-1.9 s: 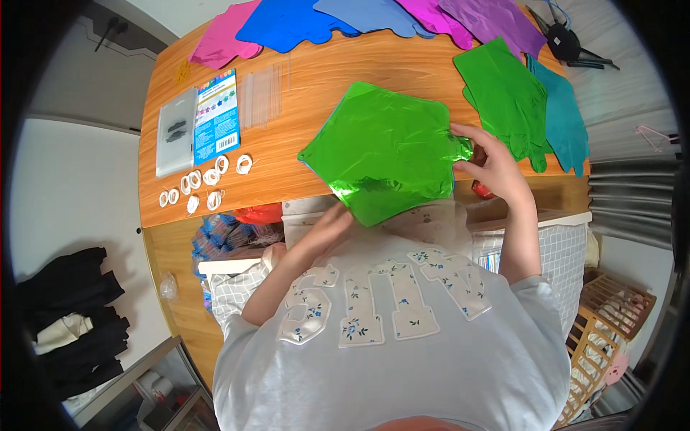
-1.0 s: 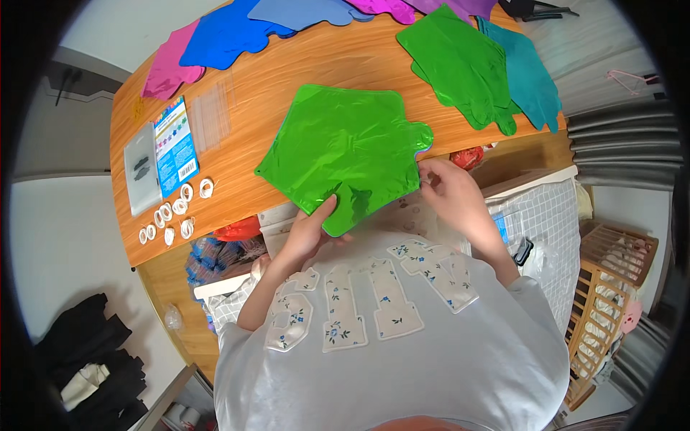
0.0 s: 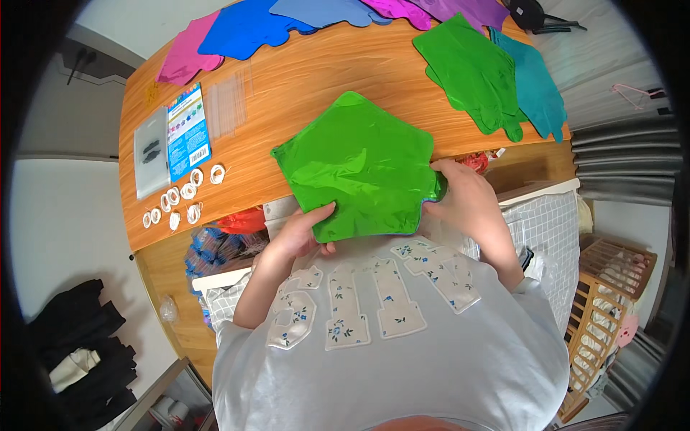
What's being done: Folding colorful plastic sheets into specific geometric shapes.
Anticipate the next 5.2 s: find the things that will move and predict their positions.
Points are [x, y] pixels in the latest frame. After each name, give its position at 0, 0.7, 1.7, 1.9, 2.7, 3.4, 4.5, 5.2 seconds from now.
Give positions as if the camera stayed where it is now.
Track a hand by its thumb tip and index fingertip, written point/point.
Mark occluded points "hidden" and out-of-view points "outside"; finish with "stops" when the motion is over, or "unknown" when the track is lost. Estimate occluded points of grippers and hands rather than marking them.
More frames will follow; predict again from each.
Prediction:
stack of green and pink foil sheets: [358, 170] [355, 132] [356, 132] [354, 132] [351, 126] [348, 118] stops
left hand: [326, 202]/[341, 205] [271, 153]/[263, 134] [269, 148]/[269, 141] [272, 151]/[269, 139] [328, 189]/[330, 173] [327, 138]/[311, 127] [362, 185]/[360, 147] [376, 189]/[372, 148]
right hand: [431, 205]/[436, 166] [431, 145]/[428, 112] [432, 146]/[420, 103] [432, 146]/[423, 102] [412, 152]/[402, 145] [404, 136]/[391, 126] [378, 182]/[370, 143] [411, 93]/[398, 80]

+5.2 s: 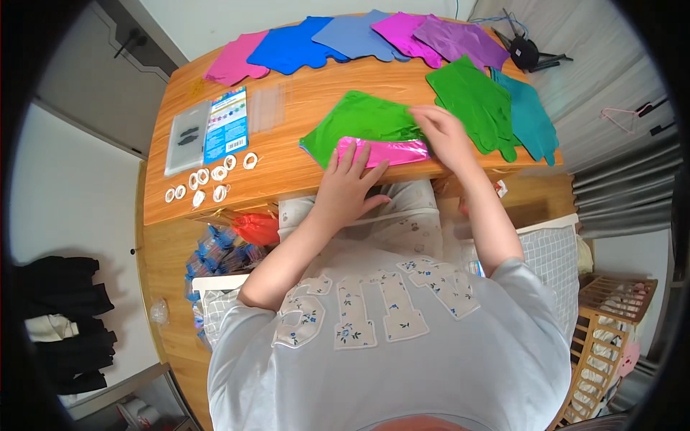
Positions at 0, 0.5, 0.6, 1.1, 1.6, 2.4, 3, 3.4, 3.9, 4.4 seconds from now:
stack of green and pink foil sheets: [369, 134] [370, 136] [369, 136] [368, 137] [368, 146] [368, 150] [372, 145] stops
left hand: [387, 199]/[387, 160] [393, 204]/[389, 163] [394, 207]/[389, 165] [393, 206]/[388, 165] [374, 205]/[365, 184] [363, 200]/[356, 184] [368, 155]/[373, 130] [365, 155]/[367, 128] stops
right hand: [422, 118]/[412, 107] [361, 103]/[359, 93] [363, 110]/[361, 100] [367, 98]/[360, 96] [384, 170]/[372, 160] [376, 175]/[370, 166] [375, 177]/[373, 169] [384, 171]/[378, 167] [377, 146]/[375, 131] [409, 134]/[406, 122]

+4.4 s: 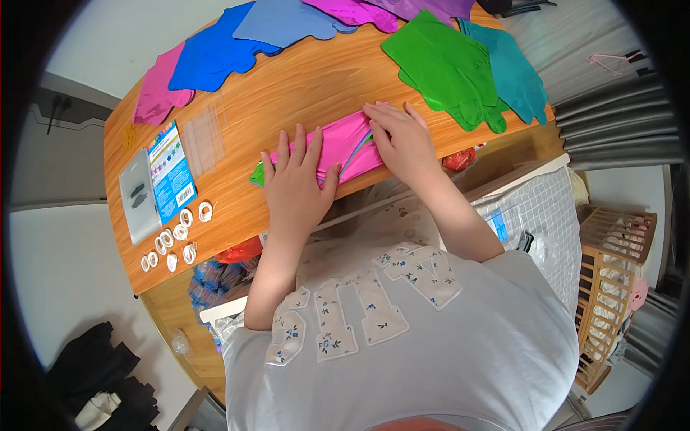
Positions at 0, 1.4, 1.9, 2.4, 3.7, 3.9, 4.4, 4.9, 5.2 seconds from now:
stack of green and pink foil sheets: [339, 149] [349, 182] [356, 196] [349, 204] [336, 181] [338, 187] [316, 194] [312, 191] [330, 195]
left hand: [333, 163]/[318, 128] [316, 223]/[325, 177] [329, 218]/[349, 186] [325, 227]/[335, 205] [321, 225]/[310, 216] [324, 229]/[316, 219] [294, 209]/[311, 200] [285, 209]/[301, 195] [314, 209]/[324, 191]
right hand: [375, 123]/[368, 108] [385, 195]/[366, 183] [388, 196]/[375, 191] [380, 209]/[372, 207] [364, 200]/[360, 205] [365, 205]/[363, 207] [364, 211]/[361, 201] [363, 209]/[361, 187] [355, 181]/[353, 182]

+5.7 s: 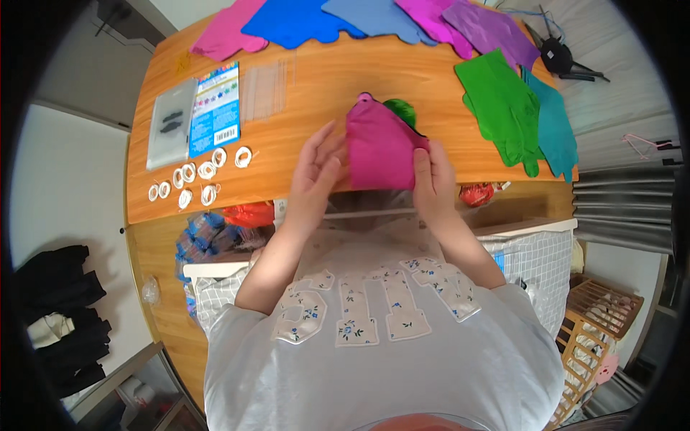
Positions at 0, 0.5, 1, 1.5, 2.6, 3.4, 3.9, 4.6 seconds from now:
stack of green and pink foil sheets: [385, 149] [368, 146] [368, 133] [370, 147] [366, 150] [368, 150] [368, 150] [371, 135]
left hand: [337, 157]/[333, 128] [333, 152]/[311, 114] [347, 191]/[334, 160] [332, 205]/[345, 182] [326, 201]/[333, 181] [284, 157]/[289, 142] [303, 196]/[314, 161] [333, 175]/[337, 163]
right hand: [411, 150]/[410, 155] [388, 147]/[417, 111] [434, 147]/[453, 118] [428, 192]/[435, 153] [432, 188]/[425, 168] [447, 157]/[440, 119] [446, 156]/[438, 135] [429, 168]/[416, 153]

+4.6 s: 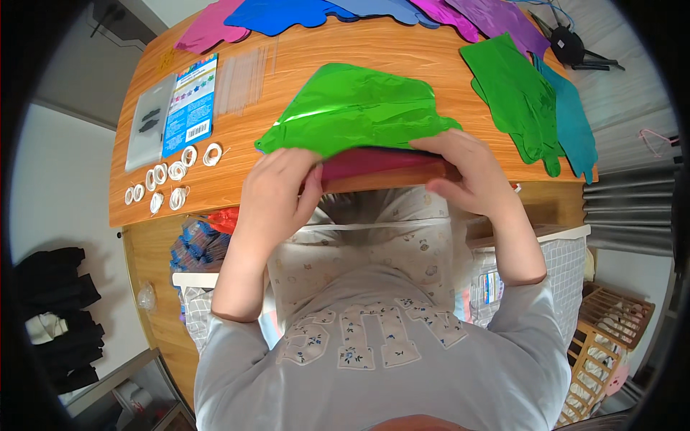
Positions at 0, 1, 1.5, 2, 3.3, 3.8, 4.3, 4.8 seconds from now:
stack of green and pink foil sheets: [361, 124] [349, 123] [348, 123] [354, 122] [349, 120] [348, 137] stops
left hand: [316, 174]/[319, 159] [376, 207]/[376, 157] [373, 201]/[375, 157] [376, 200]/[378, 159] [388, 214]/[380, 158] [384, 230]/[376, 159] [366, 237]/[353, 187] [360, 233]/[346, 194]
right hand: [434, 165]/[417, 146] [417, 146]/[401, 132] [407, 158]/[397, 130] [442, 183]/[434, 142] [348, 64]/[339, 57] [382, 151]/[359, 139] [364, 165]/[350, 152] [370, 173]/[357, 162]

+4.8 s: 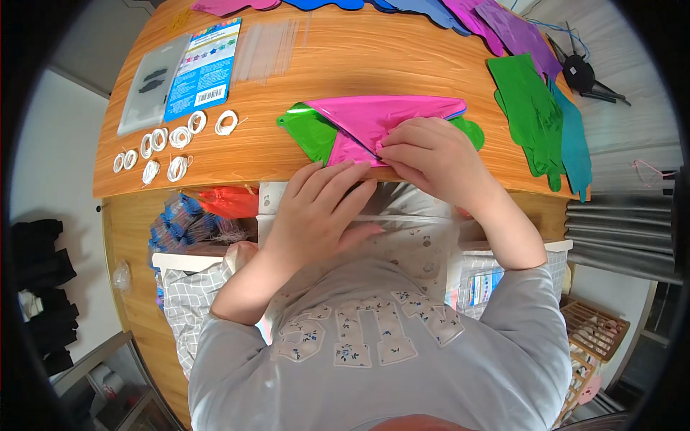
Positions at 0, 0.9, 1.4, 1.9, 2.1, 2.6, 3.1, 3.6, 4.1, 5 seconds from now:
stack of green and pink foil sheets: [375, 129] [376, 128] [386, 125] [384, 123] [383, 123] [387, 126] [388, 130] [387, 128] [395, 162] [382, 198]
left hand: [377, 225]/[369, 183] [367, 206]/[368, 171] [373, 141]/[382, 101] [372, 141]/[382, 102] [373, 142]/[382, 104] [373, 143]/[378, 103] [372, 146]/[363, 97] [373, 149]/[359, 93] [362, 220]/[347, 155] [354, 218]/[383, 202]
right hand: [394, 164]/[384, 152] [399, 171]/[386, 158] [400, 170]/[390, 158] [402, 167]/[389, 156] [403, 164]/[390, 152] [402, 121]/[398, 96] [452, 112]/[444, 94] [418, 151]/[410, 120] [404, 201]/[401, 186] [409, 221]/[411, 208]

